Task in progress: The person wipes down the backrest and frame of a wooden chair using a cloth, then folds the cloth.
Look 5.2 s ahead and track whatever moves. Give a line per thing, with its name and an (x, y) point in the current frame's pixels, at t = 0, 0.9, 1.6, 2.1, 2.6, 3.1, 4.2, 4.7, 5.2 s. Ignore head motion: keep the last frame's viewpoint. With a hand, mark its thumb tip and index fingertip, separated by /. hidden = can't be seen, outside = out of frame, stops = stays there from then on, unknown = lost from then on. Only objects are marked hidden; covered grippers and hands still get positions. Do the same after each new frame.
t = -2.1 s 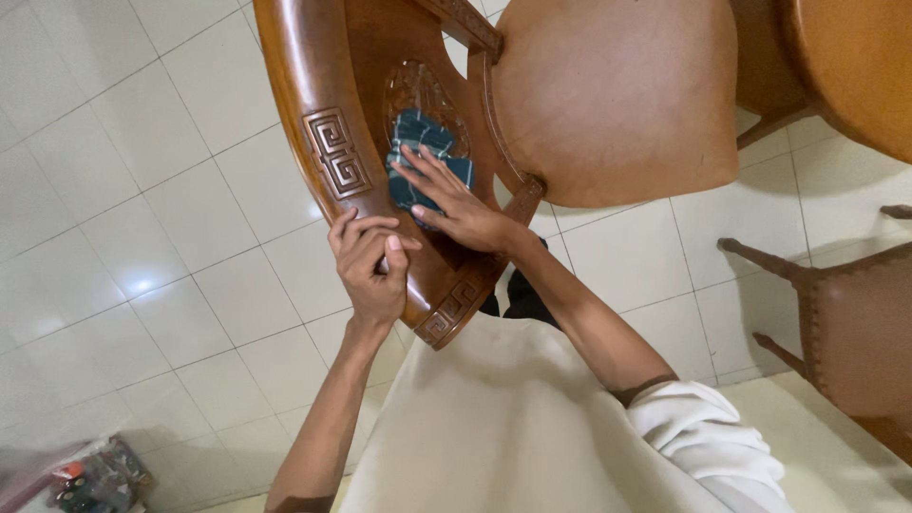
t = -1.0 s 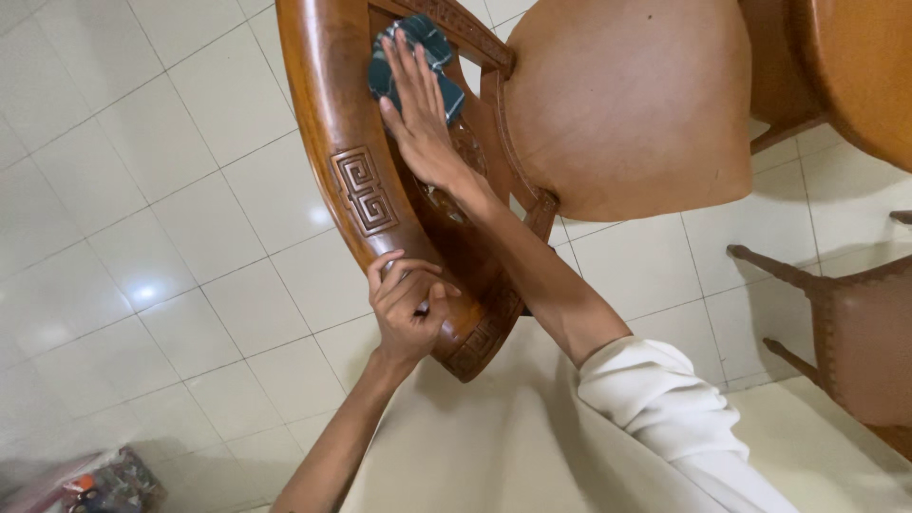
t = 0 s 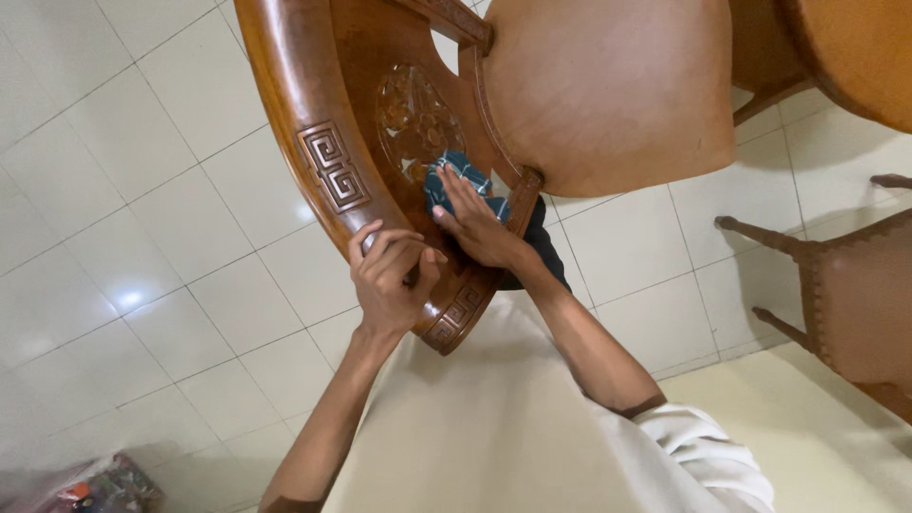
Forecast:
dark green plaid cloth: (459, 185) (462, 192) (468, 154) (467, 123) (464, 103) (478, 142) (462, 102) (483, 157) (479, 170)
left hand: (430, 248)/(434, 260) (427, 251)/(431, 264) (419, 258)/(427, 277) (421, 264)/(429, 282) (435, 266)/(439, 277) (443, 255)/(440, 265) stops
right hand: (437, 213)/(441, 172) (456, 186)/(458, 164) (459, 137)/(475, 129) (464, 103)/(476, 113) (458, 73)/(471, 71) (470, 127)/(481, 122) (462, 77)/(466, 67) (477, 140)/(483, 132) (478, 165)/(477, 159)

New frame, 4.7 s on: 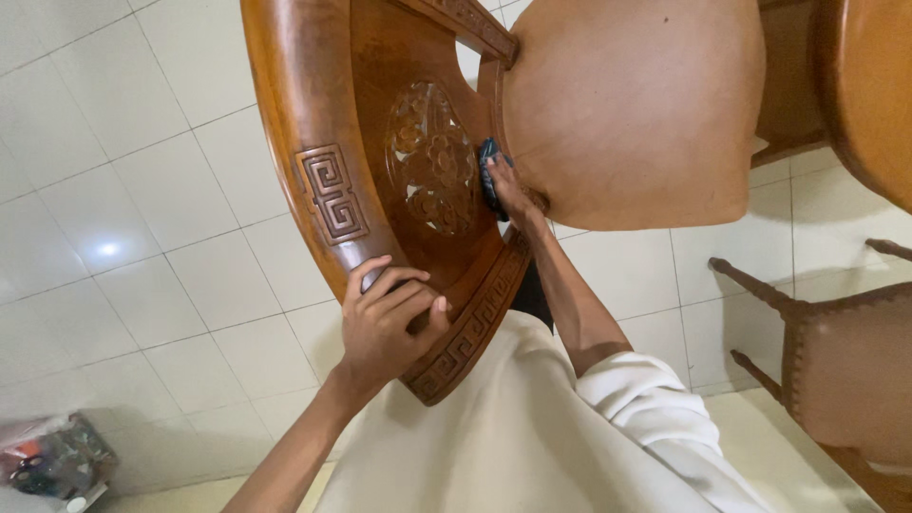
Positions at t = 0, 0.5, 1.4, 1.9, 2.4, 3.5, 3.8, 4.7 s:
dark green plaid cloth: (492, 174) (486, 189) (539, 224) (538, 205) (533, 219) (503, 292) (526, 330) (519, 393)
left hand: (441, 298)/(433, 309) (445, 301)/(433, 311) (436, 298)/(438, 314) (433, 301)/(435, 317) (441, 297)/(439, 310) (453, 328)/(446, 324) (502, 326)/(494, 321) (563, 310)/(554, 289)
right hand: (488, 157)/(495, 148) (486, 185)/(486, 176) (548, 213)/(539, 216) (530, 193)/(527, 184) (529, 220)/(523, 204) (515, 321)/(489, 292) (544, 369)/(503, 330) (507, 449)/(491, 419)

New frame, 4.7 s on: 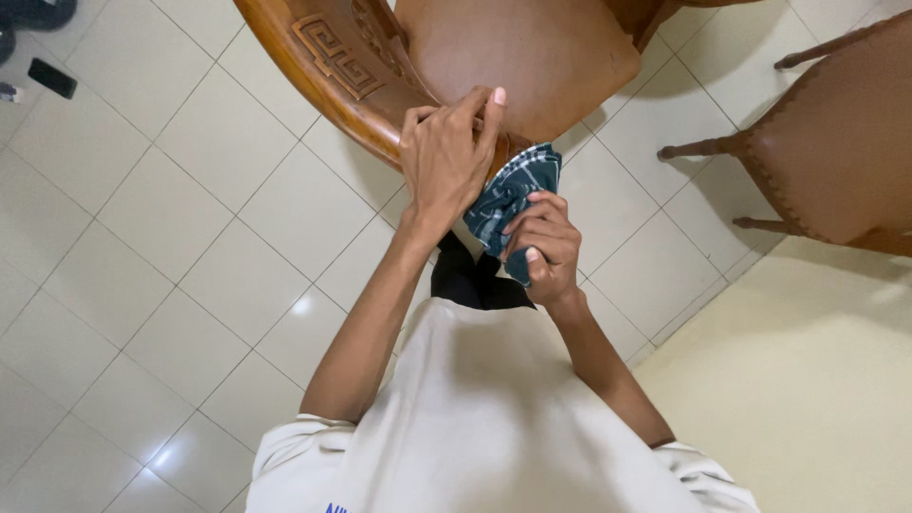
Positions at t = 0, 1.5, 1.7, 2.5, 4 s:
dark green plaid cloth: (514, 204) (528, 187) (518, 201) (500, 303) outside
left hand: (497, 95)/(492, 105) (499, 147)/(497, 148) (490, 157)/(491, 151) (493, 206)/(518, 185) outside
right hand: (528, 246)/(512, 255) (504, 240)/(503, 193) (482, 247)/(483, 206) (546, 333)/(535, 301) outside

